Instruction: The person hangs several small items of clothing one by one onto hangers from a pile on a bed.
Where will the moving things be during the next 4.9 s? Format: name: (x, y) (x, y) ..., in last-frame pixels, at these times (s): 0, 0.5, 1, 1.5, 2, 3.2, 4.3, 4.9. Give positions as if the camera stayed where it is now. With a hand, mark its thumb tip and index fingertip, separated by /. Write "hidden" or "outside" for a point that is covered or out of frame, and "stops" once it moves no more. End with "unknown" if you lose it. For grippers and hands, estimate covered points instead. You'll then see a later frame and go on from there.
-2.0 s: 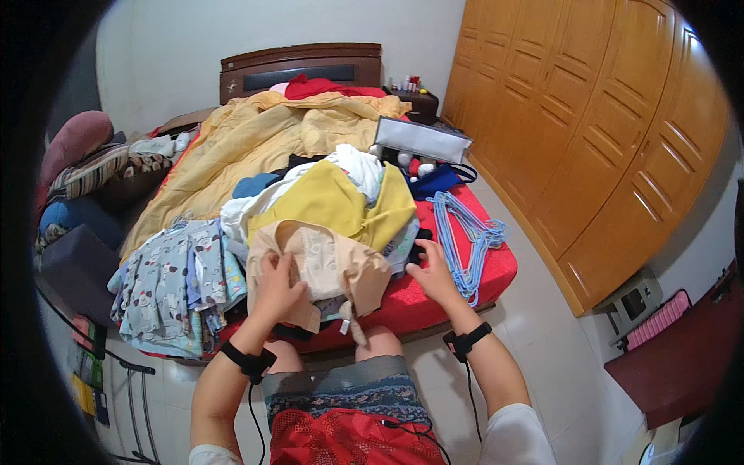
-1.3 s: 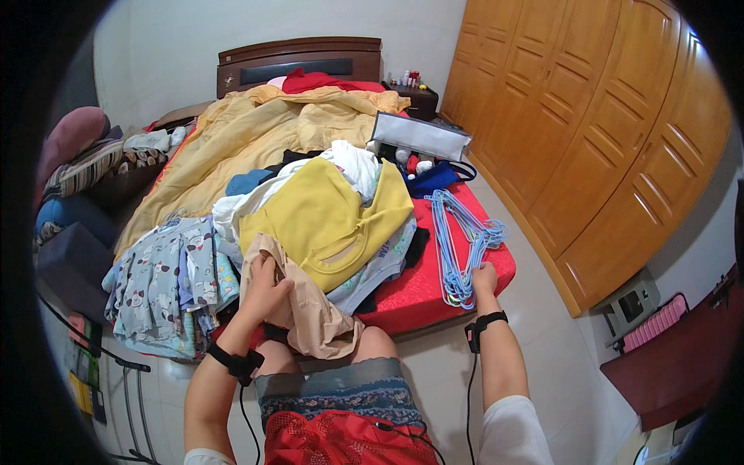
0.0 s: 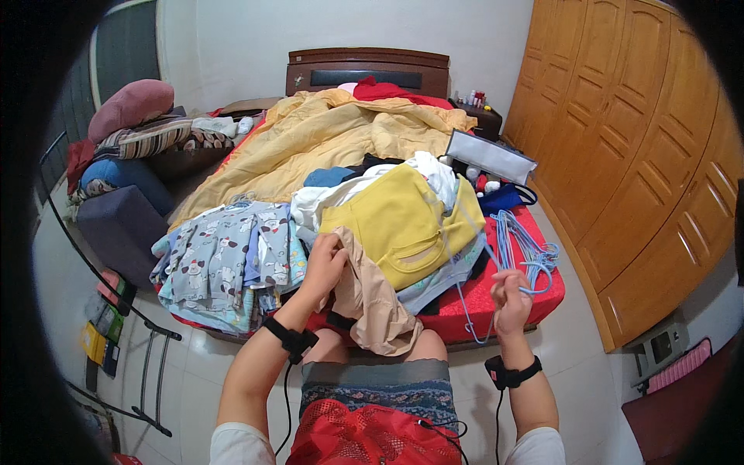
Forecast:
beige baby cardigan: (370, 300) (365, 298) (371, 300) (360, 264) (365, 284) (348, 283) (355, 278) (374, 278)
light blue wire hanger: (471, 267) (421, 294) (417, 289) (412, 280) (409, 276) (387, 241) (342, 227) (336, 236)
left hand: (343, 252)/(340, 244) (338, 237)/(344, 230) (345, 249)/(357, 234) (370, 280)/(383, 254) (353, 261)/(356, 241) (351, 235)/(353, 227) (307, 230)/(309, 223) (298, 233)/(301, 226)
right hand: (514, 274)/(495, 278) (459, 311)/(447, 320) (444, 296)/(433, 308) (441, 267)/(430, 283) (436, 267)/(423, 282) (381, 316)/(376, 307) (398, 302)/(412, 289) (465, 275)/(458, 265)

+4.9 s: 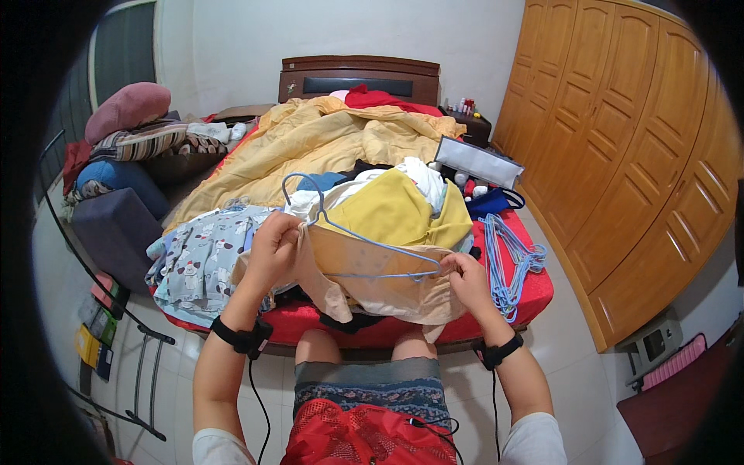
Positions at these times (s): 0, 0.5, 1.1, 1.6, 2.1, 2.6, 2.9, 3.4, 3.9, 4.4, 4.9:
beige baby cardigan: (366, 277) (365, 277) (360, 280) (360, 277) (359, 289) (362, 268) (322, 272) (248, 311) (207, 240) (224, 247) (224, 247)
yellow sweater with apple patch: (395, 212) (395, 212) (395, 212) (395, 212) (395, 212) (395, 212) (395, 212) (395, 212) (395, 212) (395, 212) (384, 228)
light blue wire hanger: (330, 236) (324, 232) (338, 236) (338, 239) (361, 247) (381, 226) (320, 231) (225, 272) (219, 193) (231, 219) (231, 219)
left hand: (294, 233)/(296, 226) (291, 234)/(291, 225) (307, 243)/(308, 234) (307, 249)/(310, 241) (318, 252)/(318, 245) (276, 247)/(274, 244) (223, 260)/(226, 266) (165, 317)/(163, 315) (199, 301)/(180, 279) (293, 289)/(290, 273) (375, 287)/(368, 266)
right hand: (454, 274)/(447, 264) (454, 264)/(452, 257) (415, 263)/(422, 261) (415, 274)/(420, 260) (421, 262)/(420, 259) (432, 245)/(431, 243) (418, 246)/(417, 237) (320, 278)/(310, 275) (282, 211)/(280, 208) (371, 257)/(368, 248) (436, 251)/(430, 232)

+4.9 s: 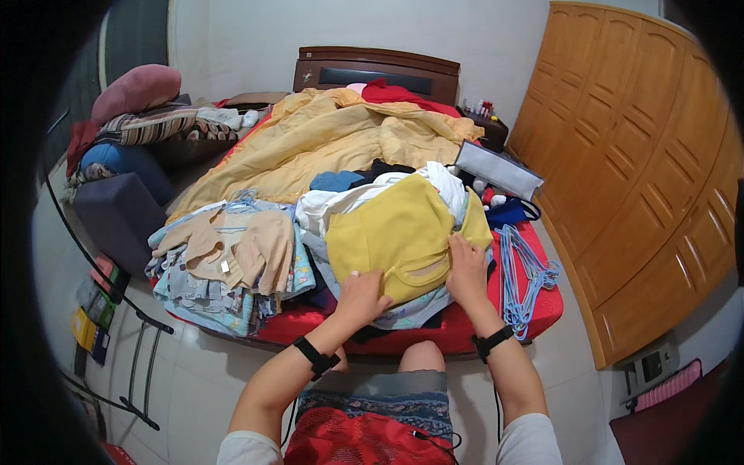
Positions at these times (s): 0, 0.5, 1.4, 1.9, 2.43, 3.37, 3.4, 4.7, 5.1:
yellow sweater with apple patch: (401, 236) (404, 243) (397, 321) (409, 309) (405, 299) (406, 308) (405, 307) (401, 315) (401, 313)
light blue wire hanger: hidden hidden hidden hidden hidden hidden hidden (461, 313) (472, 327)
left hand: (389, 299)/(383, 276) (384, 315)/(378, 303) (315, 279)/(315, 284) (338, 246)/(335, 251) (359, 252)/(351, 252) (357, 259)/(355, 257) (356, 259)/(354, 257) (364, 262)/(357, 263) (366, 261)/(358, 264)
right hand: (454, 264)/(450, 245) (472, 279)/(466, 266) (501, 286)/(471, 281) (487, 255)/(489, 257) (466, 279)/(477, 254) (530, 303)/(535, 302) (531, 302)/(535, 302) (508, 321)/(497, 318) (491, 339)/(490, 334)

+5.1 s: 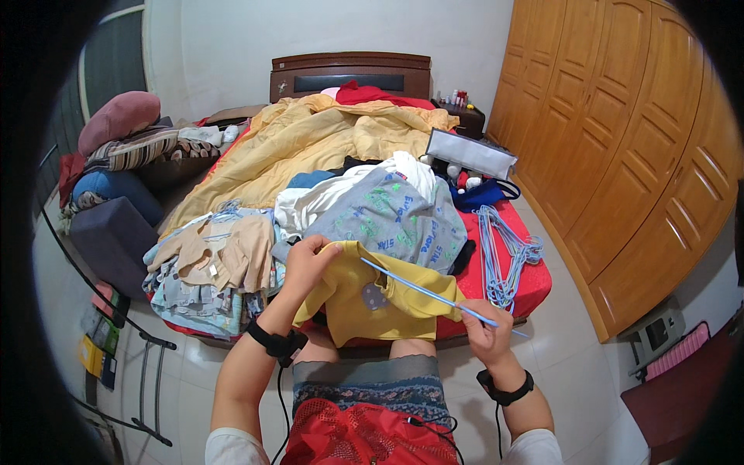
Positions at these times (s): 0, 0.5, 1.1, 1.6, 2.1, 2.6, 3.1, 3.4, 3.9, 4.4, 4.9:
yellow sweater with apple patch: (378, 296) (379, 298) (376, 301) (375, 300) (373, 302) (369, 308) (363, 309) (355, 304) (368, 297) stops
light blue wire hanger: (442, 300) (448, 300) (444, 286) (434, 284) (425, 279) (396, 278) (383, 270) (375, 257) (335, 236) (331, 240) (345, 242)
left hand: (337, 248)/(332, 253) (339, 258)/(337, 254) (336, 262)/(336, 253) (330, 259)/(330, 251) (330, 258)/(333, 248) (364, 273)/(366, 264) (362, 268)/(362, 259) (349, 260)/(349, 248) (321, 244)/(323, 241) (315, 253)/(315, 249) (324, 252)/(325, 242)
right hand: (463, 311)/(461, 306) (468, 304)/(464, 302) (462, 288)/(461, 286) (455, 290)/(454, 287) (461, 270)/(455, 273) (408, 264)/(408, 267) (392, 278)/(400, 261) (374, 320)/(368, 301) (429, 296)/(423, 287) (461, 280)/(463, 275) (441, 277)/(441, 251)

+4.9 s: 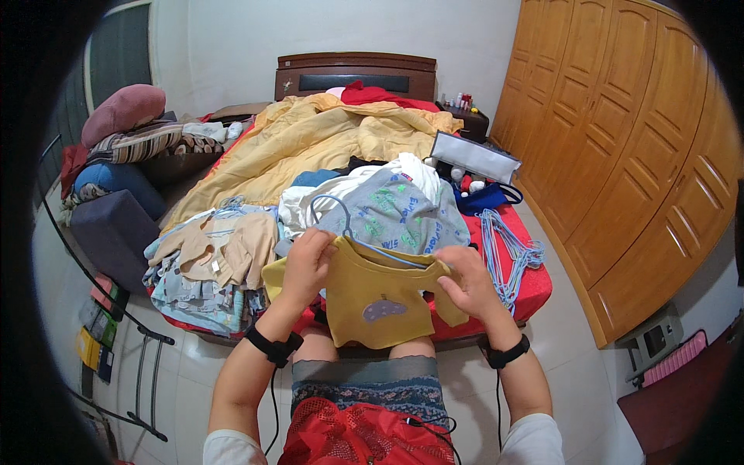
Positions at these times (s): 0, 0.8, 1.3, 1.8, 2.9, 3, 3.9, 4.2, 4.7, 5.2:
yellow sweater with apple patch: (378, 296) (377, 298) (365, 285) (295, 291) (219, 322) (202, 291) (210, 253) stops
grey printed sweatshirt: (393, 215) (393, 215) (393, 215) (393, 215) (393, 215) (393, 215) (393, 215) (387, 234) (382, 233) (368, 243)
light blue wire hanger: (351, 241) (377, 238) (387, 210) (289, 217) (192, 251) (194, 202) (228, 207) stops
left hand: (329, 250)/(331, 240) (337, 257)/(334, 248) (278, 249)/(281, 250) (196, 275)/(200, 286) (208, 378)/(203, 368) (183, 356)/(173, 344) (351, 295)/(352, 279) (373, 313)/(382, 301) (358, 297)/(354, 294) (311, 291)/(303, 287)
right hand: (445, 278)/(446, 253) (432, 263)/(431, 261) (443, 242)/(444, 241) (400, 248)/(397, 250) (267, 270)/(263, 267) (270, 241)/(266, 238) (405, 274)/(406, 265) (418, 294)/(407, 279) (424, 287)/(416, 268) (442, 273)/(437, 264)

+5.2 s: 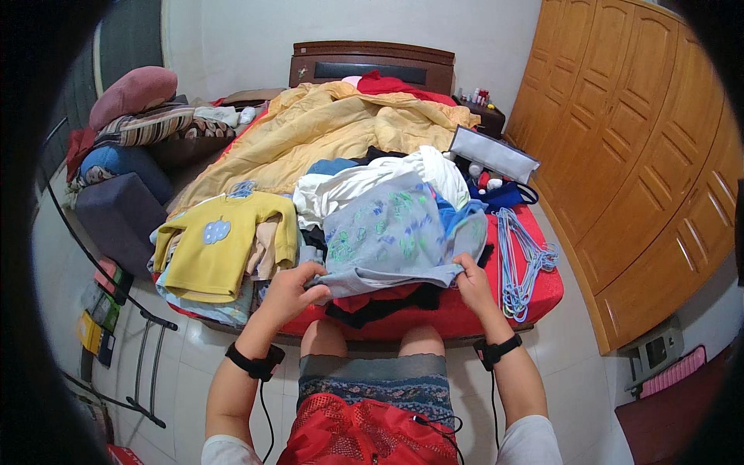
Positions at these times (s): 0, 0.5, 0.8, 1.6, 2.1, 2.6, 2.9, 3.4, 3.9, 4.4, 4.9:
grey printed sweatshirt: (386, 237) (382, 256) (379, 284) (396, 277) (402, 284) (403, 285) (399, 287) (400, 288) (398, 293) (387, 297) (386, 296)
light blue wire hanger: hidden hidden hidden hidden hidden hidden (523, 259) (544, 212) (490, 248) (456, 271) (447, 266)
left hand: (326, 286)/(317, 280) (295, 286)/(288, 278) (287, 257)/(286, 260) (331, 224)/(324, 233) (352, 243)/(351, 250) (354, 255)/(354, 259) (351, 257)/(351, 260) (352, 261)/(352, 264) (351, 264)/(351, 265) (350, 264)/(347, 261) (347, 264)/(344, 258)
right hand: (459, 272)/(455, 263) (460, 298)/(458, 291) (476, 290)/(459, 280) (487, 232)/(475, 245) (505, 271)/(514, 265) (531, 290)/(536, 292) (536, 284)/(537, 286) (529, 268)/(528, 264) (527, 263)/(520, 260) (491, 272)/(491, 270) (484, 262)/(484, 263)

